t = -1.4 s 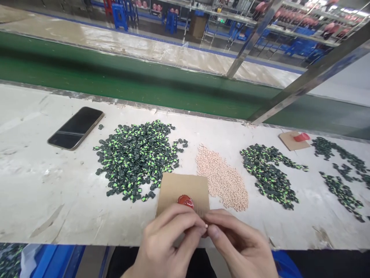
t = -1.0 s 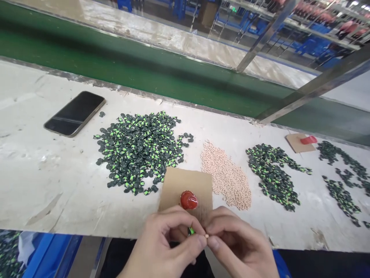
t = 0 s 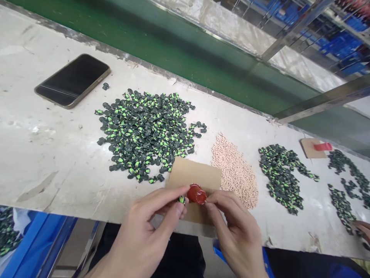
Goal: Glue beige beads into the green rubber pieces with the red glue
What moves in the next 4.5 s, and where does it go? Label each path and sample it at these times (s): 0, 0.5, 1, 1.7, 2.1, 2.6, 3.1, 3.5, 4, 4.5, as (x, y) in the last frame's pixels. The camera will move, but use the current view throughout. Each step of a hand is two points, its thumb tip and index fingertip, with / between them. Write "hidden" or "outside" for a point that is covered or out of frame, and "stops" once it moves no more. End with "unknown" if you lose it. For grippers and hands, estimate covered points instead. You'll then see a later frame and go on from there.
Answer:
green and black rubber piece: (183, 200) (215, 225) (220, 235) (222, 237) hidden hidden hidden hidden hidden hidden
beige bead: (206, 202) (232, 228) (226, 234) hidden hidden hidden hidden hidden hidden hidden
left hand: (182, 204)/(194, 193) (214, 223)/(216, 224) (221, 232)/(218, 232) (208, 234)/(206, 212) (169, 169)/(173, 172) (170, 158)/(175, 159) (187, 153)/(189, 156) (185, 143)/(190, 148) (187, 135)/(197, 137) (200, 175)/(212, 181)
right hand: (210, 202)/(205, 208) (229, 226)/(230, 231) (223, 230)/(226, 239) (231, 224)/(232, 225) (283, 188)/(281, 182) (207, 189)/(201, 171) (205, 187)/(197, 173) (236, 174)/(227, 165) (238, 170)/(228, 170) (256, 172)/(252, 171)

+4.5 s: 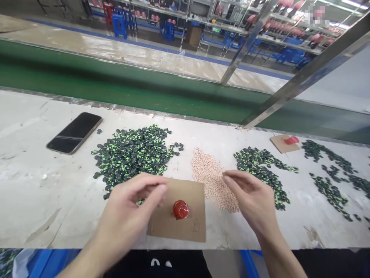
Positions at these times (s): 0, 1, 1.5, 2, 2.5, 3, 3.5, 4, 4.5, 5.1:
green and black rubber piece: hidden hidden hidden (167, 217) (168, 218) (191, 229) (191, 237) (201, 232) hidden hidden
beige bead: hidden (196, 232) (194, 245) (191, 214) (194, 216) (201, 230) (195, 237) hidden hidden hidden
left hand: (165, 187)/(172, 189) (204, 227)/(196, 243) unknown
right hand: (223, 177)/(221, 177) (196, 234)/(195, 237) (194, 242)/(192, 248) (196, 214)/(190, 218) (197, 216)/(193, 220) (201, 228)/(201, 232) (194, 236)/(193, 243) (202, 234)/(200, 234) (258, 183)/(255, 180) (208, 174)/(201, 177)

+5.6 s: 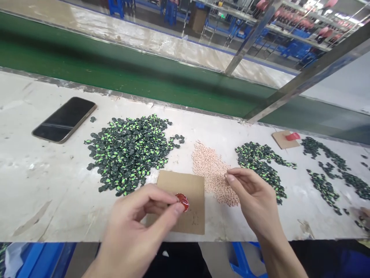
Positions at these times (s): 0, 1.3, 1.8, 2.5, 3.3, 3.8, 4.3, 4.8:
green and black rubber piece: hidden hidden (165, 209) (185, 219) (193, 231) (195, 230) (212, 224) hidden
beige bead: (226, 175) (202, 236) (191, 210) (204, 219) (198, 231) (196, 227) hidden hidden
left hand: (178, 201)/(177, 210) (191, 236)/(201, 247) (164, 209)/(171, 209) (183, 219)/(184, 217) (196, 229)/(194, 230) (197, 224)/(193, 231) (181, 221)/(181, 211) (133, 195)/(142, 189)
right hand: (228, 176)/(226, 177) (205, 232)/(202, 241) (197, 210)/(190, 213) (204, 216)/(201, 222) (200, 229)/(195, 237) (197, 234)/(201, 221) (220, 211)/(219, 209) (257, 176)/(252, 174)

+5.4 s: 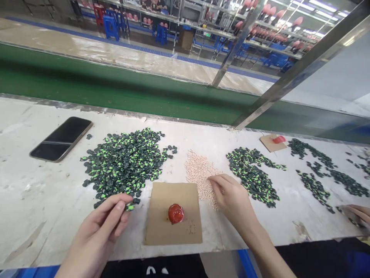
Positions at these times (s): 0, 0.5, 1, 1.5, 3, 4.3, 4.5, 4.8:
green and black rubber piece: (129, 207) (139, 201) hidden hidden hidden (185, 230) (190, 235) (190, 238)
beige bead: hidden hidden hidden hidden (192, 254) (200, 230) (199, 234) (194, 236)
left hand: (128, 200)/(127, 199) (133, 206)/(143, 200) (131, 197)/(145, 195) (183, 215)/(198, 219) (193, 256)/(185, 258) (187, 230)/(186, 230) (188, 231)/(190, 231) (185, 234)/(187, 236)
right hand: (215, 180)/(206, 182) (215, 182)/(208, 184) (218, 183)/(214, 186) (214, 184)/(215, 185) (193, 247)/(192, 257) (200, 230)/(199, 233) (198, 232)/(198, 235) (195, 234)/(192, 238)

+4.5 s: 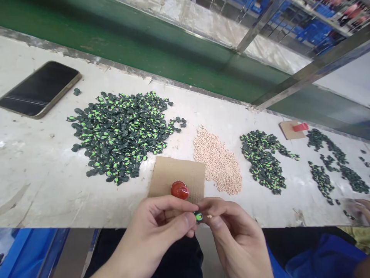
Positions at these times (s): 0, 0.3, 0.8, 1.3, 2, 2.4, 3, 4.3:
beige bead: (209, 216) (203, 218) (200, 217) hidden hidden hidden hidden hidden
green and black rubber piece: hidden hidden hidden hidden (155, 136) (161, 155) hidden hidden
beige bead: hidden hidden hidden hidden hidden hidden (233, 200) (189, 199)
left hand: (196, 212)/(199, 212) (193, 216)/(195, 217) (206, 218)/(188, 223) (166, 143)/(166, 141) (161, 133)/(160, 128) (179, 157)/(171, 154) (215, 207)/(221, 212) (173, 207)/(164, 214)
right hand: (208, 214)/(209, 218) (202, 215)/(202, 221) (198, 216)/(193, 212) (262, 173)/(257, 172) (228, 166)/(217, 165) (231, 165)/(221, 166) (228, 199)/(234, 194) (193, 198)/(188, 204)

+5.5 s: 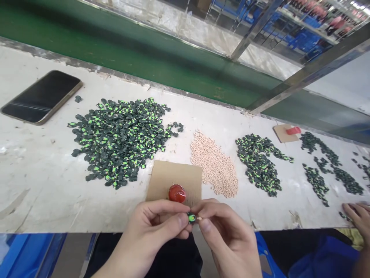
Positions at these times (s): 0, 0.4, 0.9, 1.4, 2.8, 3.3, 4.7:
green and black rubber piece: (191, 218) (193, 224) (237, 182) hidden hidden hidden hidden
beige bead: hidden hidden hidden hidden hidden (202, 229) (200, 214)
left hand: (188, 213)/(188, 211) (197, 222)/(194, 224) (192, 165)/(196, 154) (175, 131)/(176, 133) (204, 203)/(217, 214) (212, 235)/(198, 242) (182, 213)/(182, 212)
right hand: (199, 217)/(198, 220) (195, 221)/(195, 231) (237, 186)/(233, 182) (239, 175)/(236, 167) (214, 206)/(214, 204) (202, 225)/(202, 235) (203, 213)/(200, 221)

